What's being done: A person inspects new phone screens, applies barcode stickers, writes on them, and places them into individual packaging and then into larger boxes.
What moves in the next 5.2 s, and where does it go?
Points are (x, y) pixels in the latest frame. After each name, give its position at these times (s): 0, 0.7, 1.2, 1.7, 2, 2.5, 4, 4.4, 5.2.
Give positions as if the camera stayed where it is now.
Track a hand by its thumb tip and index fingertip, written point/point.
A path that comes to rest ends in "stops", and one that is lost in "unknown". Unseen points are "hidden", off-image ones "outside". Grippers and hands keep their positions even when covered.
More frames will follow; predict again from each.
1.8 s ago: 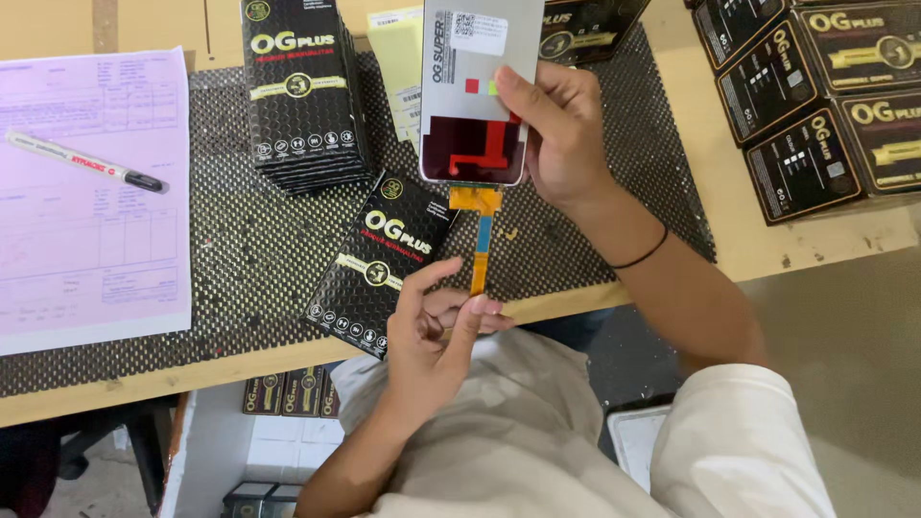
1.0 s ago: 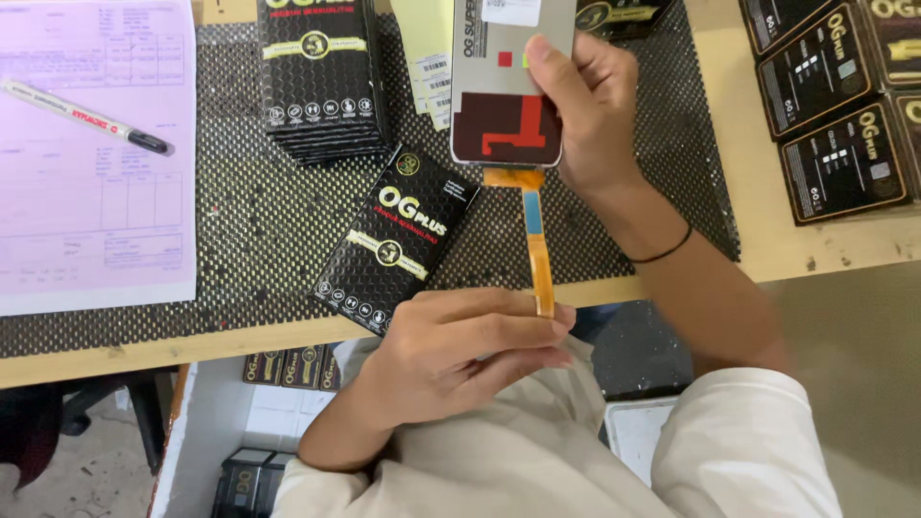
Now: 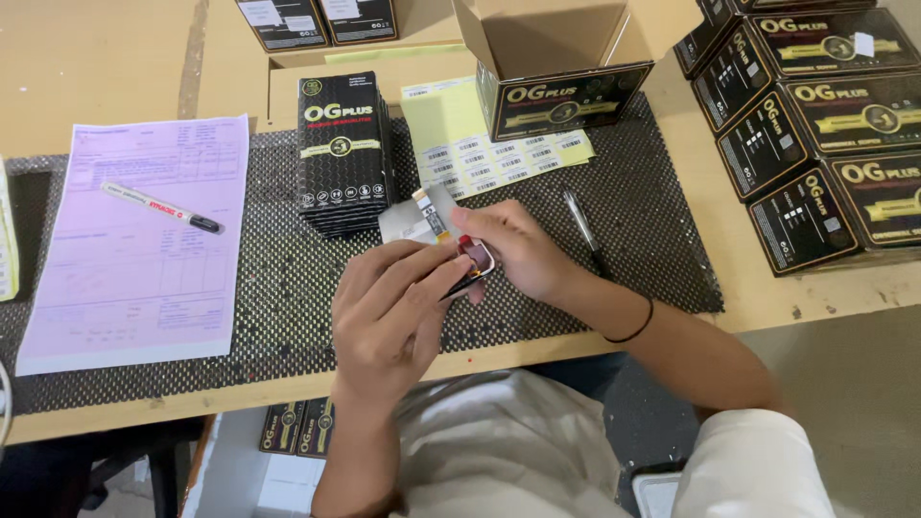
phone screen with orange flex cable: (435, 237) (392, 222) (438, 246) (428, 251) (450, 246) (447, 275) (506, 358) (501, 358) (503, 315)
left hand: (450, 273)/(470, 261) (348, 297)/(344, 275) (466, 326)/(442, 310) (452, 350)/(413, 318) (455, 368)/(403, 331) (462, 370)/(386, 311) (451, 345)/(487, 319) (426, 331)/(471, 313) (469, 382)/(463, 301)
right hand: (453, 215)/(458, 267) (471, 174)/(467, 171) (444, 224)/(441, 225) (576, 360)/(584, 349) (643, 329)/(617, 315) (574, 307)/(572, 304) (593, 273)/(589, 283) (616, 289)/(609, 286) (623, 305)/(617, 307)

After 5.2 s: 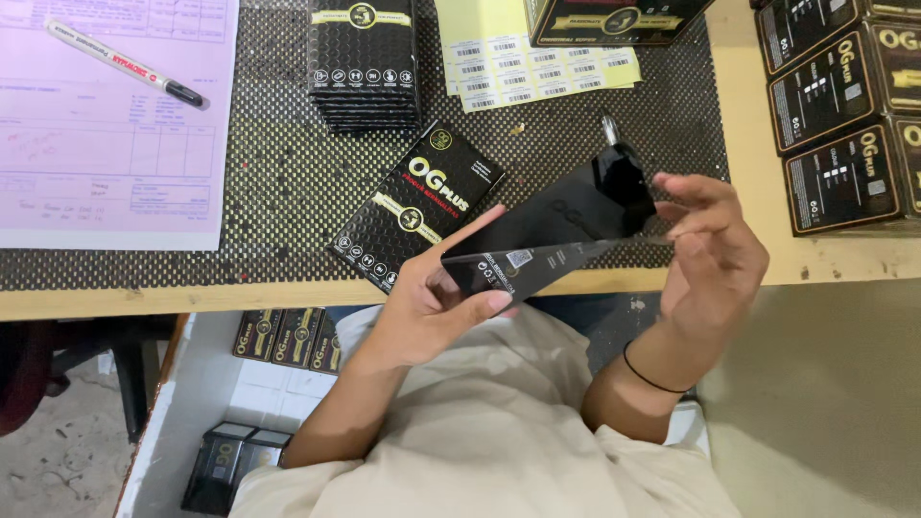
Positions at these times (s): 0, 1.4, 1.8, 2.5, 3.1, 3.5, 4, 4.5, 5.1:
phone screen with orange flex cable: (550, 230) (533, 204) (534, 223) (573, 289) (559, 241) (544, 194) (523, 168) (516, 165) (579, 55)
left hand: (505, 299)/(502, 212) (478, 259)/(480, 207) (490, 271)/(499, 224) (500, 297)/(518, 261) (495, 275)/(519, 254) (530, 310)/(510, 243) (496, 283)/(523, 321) (526, 296)/(525, 309) (517, 304)/(524, 285)
right hand: (683, 234)/(671, 236) (503, 294)/(491, 285) (578, 225)/(565, 217) (654, 277)/(650, 266) (590, 259)/(583, 268) (557, 229)/(550, 243) (541, 193)/(527, 216) (533, 197)/(528, 224) (608, 100)/(615, 165)

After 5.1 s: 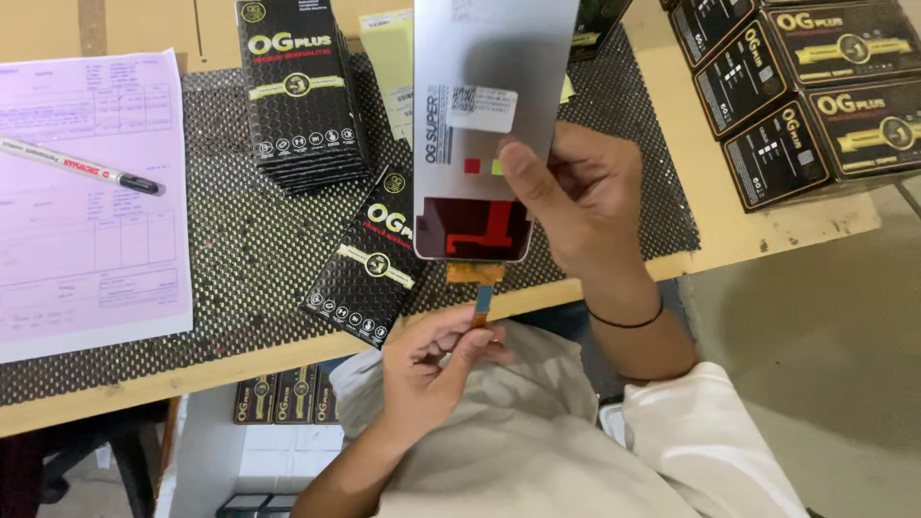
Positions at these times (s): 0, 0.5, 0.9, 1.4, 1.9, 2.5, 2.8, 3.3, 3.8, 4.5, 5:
phone screen with orange flex cable: (486, 108) (447, 46) (449, 61) (435, 106) (403, 172) (354, 263) (328, 246) (349, 247) stops
left hand: (482, 336)/(486, 318) (494, 344)/(495, 338) (501, 356)/(498, 318) (492, 268)/(498, 244) (453, 261)/(457, 234) (350, 301)/(345, 269) (326, 259)/(307, 232) (353, 262)/(335, 231) (359, 263)/(333, 225) (361, 264)/(338, 235) (362, 262)/(340, 234)
right hand: (510, 151)/(535, 202) (474, 73)/(485, 122) (474, 75)/(483, 126) (451, 110)/(497, 163) (421, 163)/(443, 199) (394, 275)/(457, 261) (456, 112)/(479, 90) (511, 95)/(543, 77) (502, 101)/(543, 75) (520, 85)/(542, 69) (526, 85)/(542, 77)

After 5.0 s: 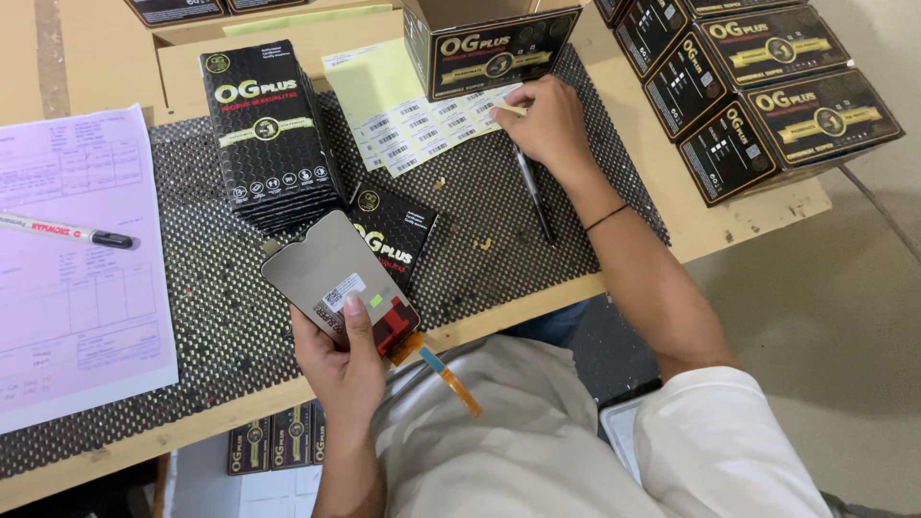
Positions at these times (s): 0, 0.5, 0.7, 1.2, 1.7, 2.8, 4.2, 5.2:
phone screen with orange flex cable: (341, 285) (342, 287) (343, 288) (342, 292) (350, 297) (359, 307) stops
black and clear pen: (534, 194) (534, 194) (534, 194) (534, 194) (534, 194) (514, 209) (477, 322) (484, 319)
white barcode sticker: (509, 108) (506, 100) (505, 98) (510, 97) (328, 301) (345, 294) (351, 306) (353, 305)
left hand: (350, 300)/(326, 274) (352, 299)/(333, 279) (353, 301)/(331, 277) (356, 307)/(323, 279) (383, 313)/(339, 288) (388, 321)/(342, 301) (384, 318)/(351, 312) (383, 320)/(351, 312)
right hand: (490, 113)/(505, 104) (490, 109)/(502, 105) (491, 111)/(500, 105) (507, 97)/(515, 100) (333, 298)/(352, 289) (532, 240)/(534, 222) (377, 286)/(406, 314) (386, 280)/(412, 310)

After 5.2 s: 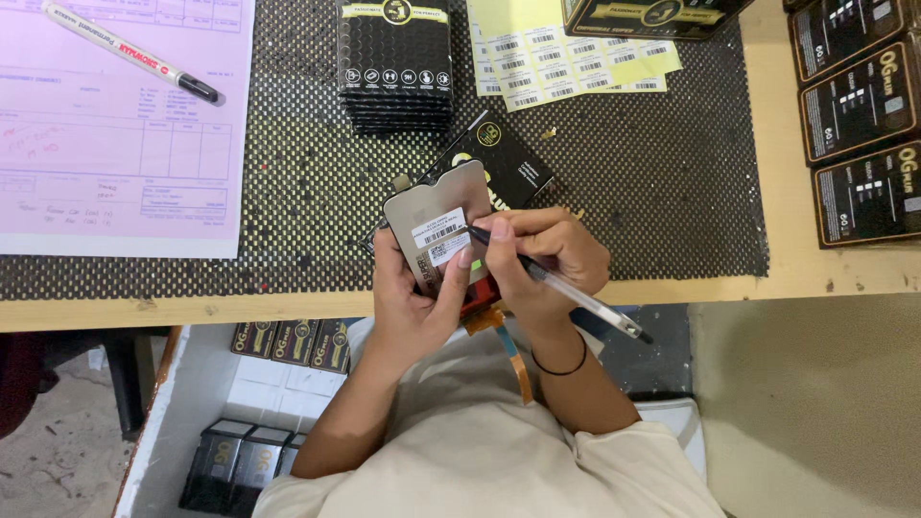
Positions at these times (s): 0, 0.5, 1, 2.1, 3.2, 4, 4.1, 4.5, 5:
phone screen with orange flex cable: (446, 240) (446, 236) (455, 252) outside hidden hidden hidden hidden hidden
black OG Plus screen sleeve: (499, 167) (499, 167) (499, 167) (552, 133) (593, 49) (625, 77) (602, 74) outside outside
black and clear pen: (558, 285) (554, 292) (630, 165) stops
white barcode sticker: (439, 229) (439, 224) (449, 231) outside hidden hidden hidden hidden hidden
left hand: (464, 254)/(435, 236) (466, 252)/(434, 234) (467, 257)/(446, 236) (571, 176)/(547, 54) (530, 85)/(557, 16) (562, 95)/(592, 45) (568, 81)/(578, 12) (528, 3)/outside (550, 50)/(533, 13)
right hand: (492, 213)/(507, 254) (486, 212)/(505, 264) (579, 192)/(627, 142) outside (641, 28)/outside (599, 79)/(555, 85) (656, 48)/(611, 26) outside outside

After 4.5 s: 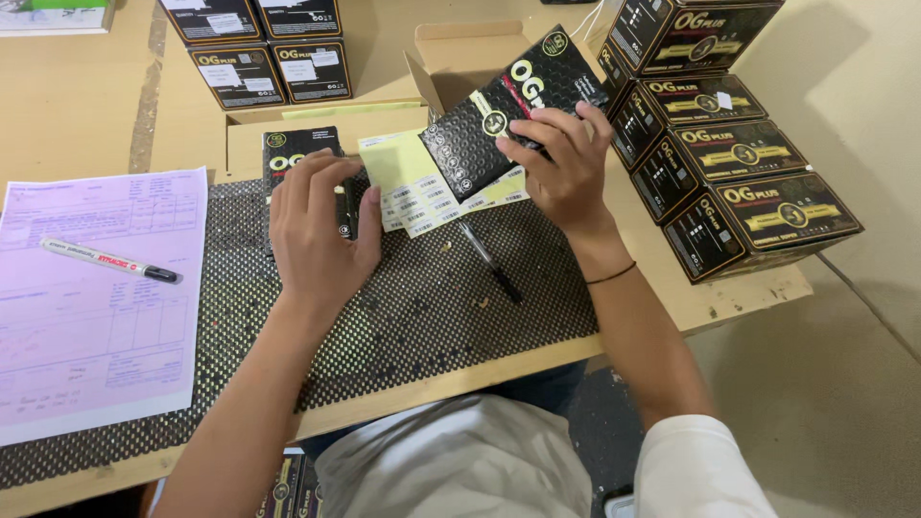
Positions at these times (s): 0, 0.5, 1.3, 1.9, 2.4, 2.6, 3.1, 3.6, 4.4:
black OG Plus screen sleeve: (511, 115) (496, 106) (496, 131) (447, 152) (485, 95) (489, 117) (500, 117) (493, 138) (522, 141)
black OG Plus screen sleeve: (299, 158) (299, 158) (299, 158) (299, 158) (299, 158) (299, 158) (305, 184) (292, 177) (426, 210)
left hand: (375, 188)/(353, 172) (403, 208)/(387, 190) (409, 205)/(360, 146) (420, 215)/(415, 187) (399, 210)/(390, 176) (385, 208)/(383, 195) (335, 177)/(270, 165) (322, 189)/(275, 158) (452, 236)/(401, 169)
right hand: (530, 137)/(496, 143) (525, 97)/(502, 84) (487, 131)/(489, 118) (479, 151)/(475, 175) (527, 86)/(515, 78) (504, 117)/(489, 113) (483, 144)/(503, 119) (478, 164)/(496, 127) (466, 177)/(455, 187)

